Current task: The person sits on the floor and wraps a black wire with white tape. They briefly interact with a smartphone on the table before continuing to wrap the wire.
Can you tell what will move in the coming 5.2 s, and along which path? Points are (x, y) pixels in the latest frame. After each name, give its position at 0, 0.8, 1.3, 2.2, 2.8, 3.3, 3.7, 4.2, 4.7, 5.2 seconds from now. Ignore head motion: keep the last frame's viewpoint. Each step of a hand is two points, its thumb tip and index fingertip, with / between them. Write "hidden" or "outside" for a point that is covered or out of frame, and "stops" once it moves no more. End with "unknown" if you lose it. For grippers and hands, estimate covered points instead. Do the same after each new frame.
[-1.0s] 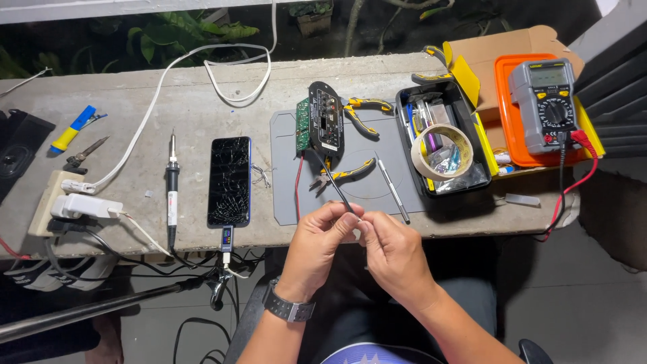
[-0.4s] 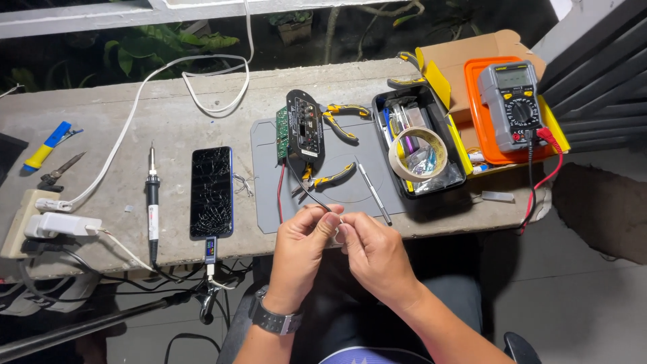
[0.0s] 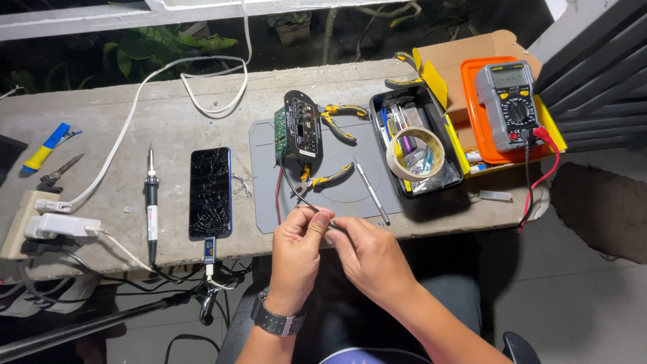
roll of white masking tape: (416, 154) (420, 148) (376, 221) (355, 254) (357, 263) (367, 263) (367, 267) (362, 271) stops
black wire: (308, 204) (302, 207) (289, 216) stops
left hand: (325, 213)/(331, 222) (314, 216)/(327, 215) (308, 244)/(292, 216) (372, 279)/(349, 220) (388, 291)/(356, 223) (399, 291)/(365, 227) (394, 292)/(371, 230) (392, 298)/(366, 239) (388, 299)/(370, 239) (384, 295)/(366, 241)
right hand: (333, 234)/(331, 227) (412, 173)/(412, 169) (396, 243)/(385, 233) (369, 285)/(361, 283) (390, 269)/(379, 244) (401, 266)/(394, 235) (405, 268)/(401, 235) (392, 270)/(383, 251) (395, 272)/(388, 245) (392, 276)/(379, 259)

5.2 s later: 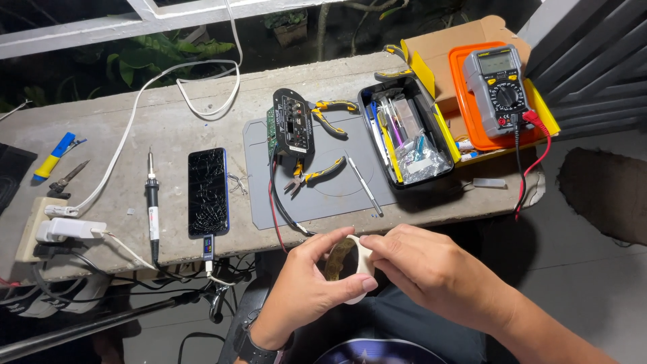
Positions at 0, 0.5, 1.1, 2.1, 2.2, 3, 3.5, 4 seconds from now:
roll of white masking tape: (350, 265) (351, 269) (353, 271) (342, 280) (338, 277) (348, 289) (330, 284) (335, 282)
left hand: (373, 284)/(357, 232) (374, 292)/(359, 233) (377, 290)/(363, 235) (354, 321)/(359, 241) (357, 317)/(352, 237) (343, 248)/(354, 257) (336, 269)/(335, 268) (356, 290)/(352, 272)
right hand: (376, 263)/(362, 247) (381, 264)/(355, 247) (375, 270)/(359, 248) (414, 260)/(403, 244) (406, 269)/(393, 238) (387, 274)/(394, 278) (393, 284)/(388, 263) (384, 336)/(365, 250)

